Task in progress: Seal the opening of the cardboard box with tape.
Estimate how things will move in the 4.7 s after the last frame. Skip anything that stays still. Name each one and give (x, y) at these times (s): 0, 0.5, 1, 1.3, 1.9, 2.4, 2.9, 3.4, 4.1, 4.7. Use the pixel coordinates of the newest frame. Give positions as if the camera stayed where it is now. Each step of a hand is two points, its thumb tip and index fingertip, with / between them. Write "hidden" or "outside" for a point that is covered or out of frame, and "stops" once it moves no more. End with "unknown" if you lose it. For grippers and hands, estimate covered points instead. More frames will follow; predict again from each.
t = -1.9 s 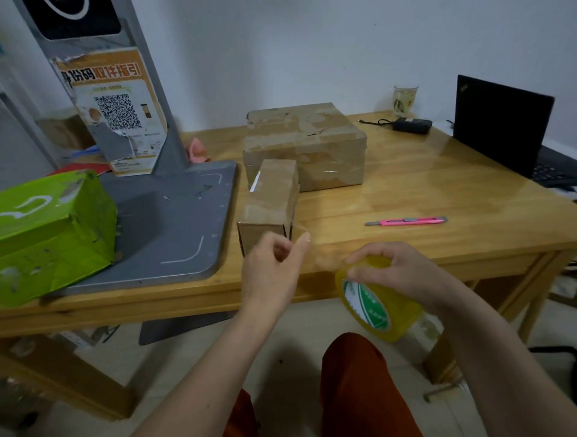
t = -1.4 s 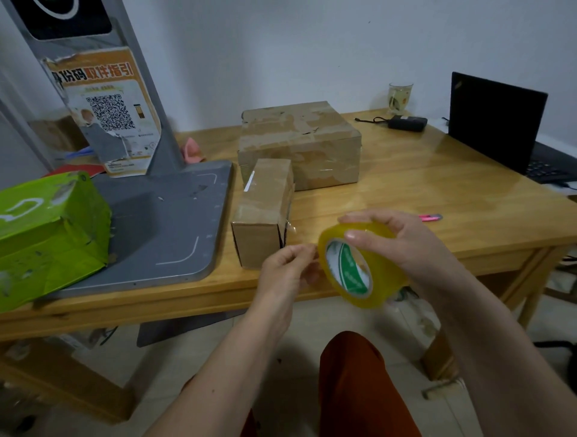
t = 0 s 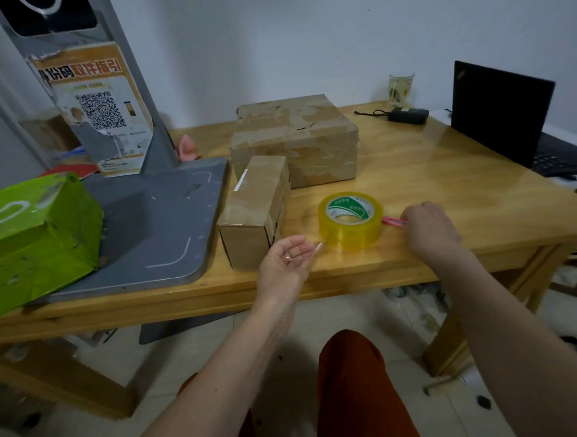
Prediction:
yellow packing tape roll: (350, 219) (350, 219) (350, 219) (350, 219) (350, 219) (345, 220) (334, 226) (330, 239) (321, 251) (335, 214)
pink utility knife: (397, 222) (350, 195) (271, 226) (304, 203) (339, 202) (367, 223) (363, 211) (354, 209) (354, 228) (364, 203)
left hand: (314, 261)/(307, 239) (279, 238)/(295, 242) (281, 243)/(290, 242) (282, 247)/(288, 247) (303, 239)/(303, 236) (336, 250)/(326, 250) (323, 233)/(311, 242) (317, 210)/(309, 219) (291, 203)/(279, 204) (290, 204)/(304, 192)
right hand: (417, 219)/(410, 217) (347, 196)/(350, 195) (287, 216)/(277, 219) (310, 203)/(303, 207) (343, 207)/(348, 206) (346, 241)/(351, 227) (333, 236)/(335, 219) (321, 227)/(335, 229) (328, 217)/(325, 208) (334, 205)/(335, 180)

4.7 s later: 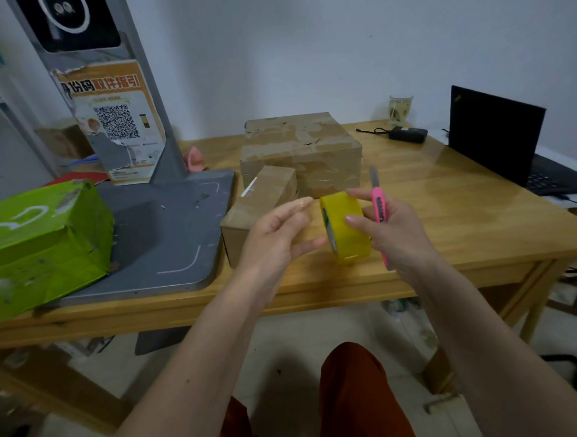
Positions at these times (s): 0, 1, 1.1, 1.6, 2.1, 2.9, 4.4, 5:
yellow packing tape roll: (345, 225) (328, 242) (328, 242) (328, 242) (328, 242) (328, 242) (333, 256) (305, 263)
pink utility knife: (380, 214) (344, 226) (354, 219) (391, 205) (373, 234) (391, 238) (381, 250) (363, 261)
left hand: (303, 215)/(316, 204) (282, 214)/(292, 229) (293, 222)/(307, 231) (318, 243)/(298, 218) (339, 247)/(325, 221) (353, 242)/(335, 226) (345, 249)/(325, 235) (289, 233)/(292, 242)
right hand: (343, 217)/(344, 194) (302, 206)/(297, 224) (308, 214)/(315, 222) (343, 206)/(351, 214) (331, 235)/(334, 237) (354, 257)/(348, 239) (346, 245)/(349, 246) (324, 250)/(327, 262)

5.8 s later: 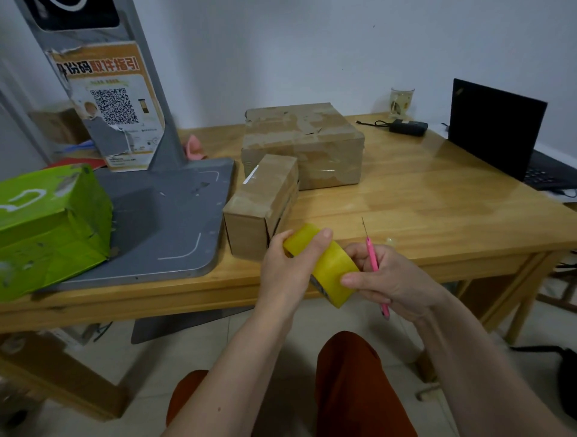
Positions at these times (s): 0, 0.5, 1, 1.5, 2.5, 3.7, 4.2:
yellow packing tape roll: (322, 265) (328, 273) (315, 263) (327, 248) (314, 247) (307, 238) (302, 225)
pink utility knife: (374, 264) (367, 265) (364, 269) (370, 247) (361, 251) (354, 256) (348, 250)
left hand: (329, 228)/(307, 225) (336, 242)/(326, 226) (317, 230)/(328, 238) (328, 231)/(336, 218) (308, 229)/(326, 230) (300, 224)/(318, 223) (295, 207)/(315, 213)
right hand: (340, 283)/(328, 272) (328, 274)/(315, 266) (326, 292)/(314, 274) (328, 230)/(333, 253) (326, 236)/(310, 247) (314, 234)/(306, 243) (308, 235)/(297, 235)

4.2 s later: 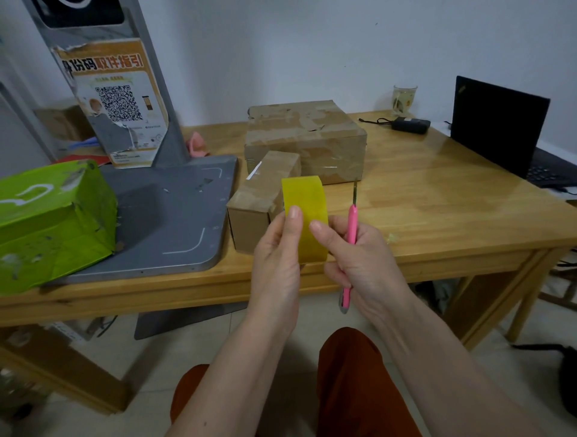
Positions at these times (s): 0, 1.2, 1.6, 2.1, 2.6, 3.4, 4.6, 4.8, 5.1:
yellow packing tape roll: (306, 219) (288, 219) (290, 219) (293, 217) (294, 220) (295, 222) stops
pink utility knife: (351, 243) (339, 234) (342, 236) (342, 237) (341, 238) (342, 241) (338, 247) stops
left hand: (299, 201)/(318, 208) (288, 202)/(306, 208) (291, 209)/(309, 210) (292, 205)/(309, 209) (291, 206)/(309, 214) (291, 205)/(308, 212) (290, 206)/(308, 215) (291, 201)/(308, 212) (292, 209)/(309, 217)
right hand: (311, 228)/(300, 228) (299, 235)/(282, 229) (305, 239)/(286, 235) (306, 236)/(291, 235) (309, 236)/(292, 238) (312, 227)/(296, 232) (313, 237)/(301, 229) (310, 228)/(296, 231) (314, 247)/(292, 245)

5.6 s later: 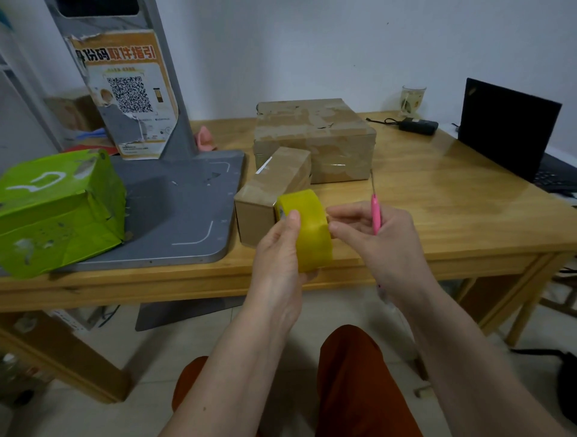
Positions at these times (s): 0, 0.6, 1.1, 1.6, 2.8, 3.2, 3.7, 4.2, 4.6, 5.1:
yellow packing tape roll: (305, 230) (321, 241) (315, 240) (315, 242) (314, 239) (312, 239) (316, 240) stops
pink utility knife: (376, 219) (380, 216) (375, 216) (367, 226) (357, 206) (355, 214) (345, 212) (360, 216) (365, 210) (353, 217)
left hand: (298, 209)/(313, 211) (313, 222)/(326, 226) (316, 225)/(333, 230) (310, 227)/(316, 227) (307, 219)/(316, 225) (302, 220)/(313, 225) (307, 220)/(316, 226) (306, 217)/(316, 224) (306, 217)/(319, 225) (310, 217)/(325, 224)
right hand: (328, 226)/(326, 211) (344, 220)/(344, 220) (340, 226)/(345, 231) (338, 232)/(335, 218) (328, 227)/(334, 230) (325, 226)/(326, 217) (330, 216)/(337, 225) (330, 226)/(328, 218) (333, 217)/(332, 208) (333, 216)/(339, 220)

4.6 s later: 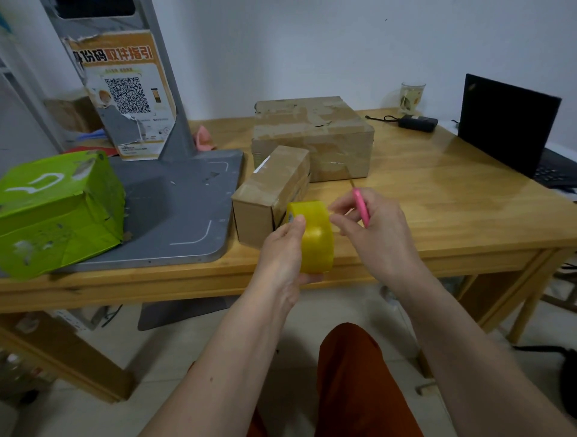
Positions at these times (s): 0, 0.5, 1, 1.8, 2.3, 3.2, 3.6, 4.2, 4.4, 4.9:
yellow packing tape roll: (311, 236) (314, 237) (315, 238) (322, 225) (324, 223) (320, 220) (320, 221) (321, 217) (321, 216) (322, 224)
pink utility knife: (362, 207) (349, 214) (349, 218) (379, 204) (371, 211) (406, 218) (419, 210) (412, 200) (407, 201) (407, 201)
left hand: (302, 216)/(316, 223) (307, 215)/(322, 222) (305, 215)/(319, 223) (338, 217)/(325, 185) (349, 237)/(347, 196) (333, 226)/(332, 218) (333, 227)/(332, 218) (334, 217)/(336, 209) (335, 219)/(335, 210) (339, 228)/(340, 226)
right hand: (330, 215)/(328, 206) (330, 214)/(336, 218) (327, 221)/(334, 232) (350, 197)/(345, 203) (339, 212)/(342, 204) (380, 218)/(375, 217) (398, 236)/(399, 226) (405, 231)/(402, 226) (400, 229)/(397, 220) (388, 211)/(392, 216)

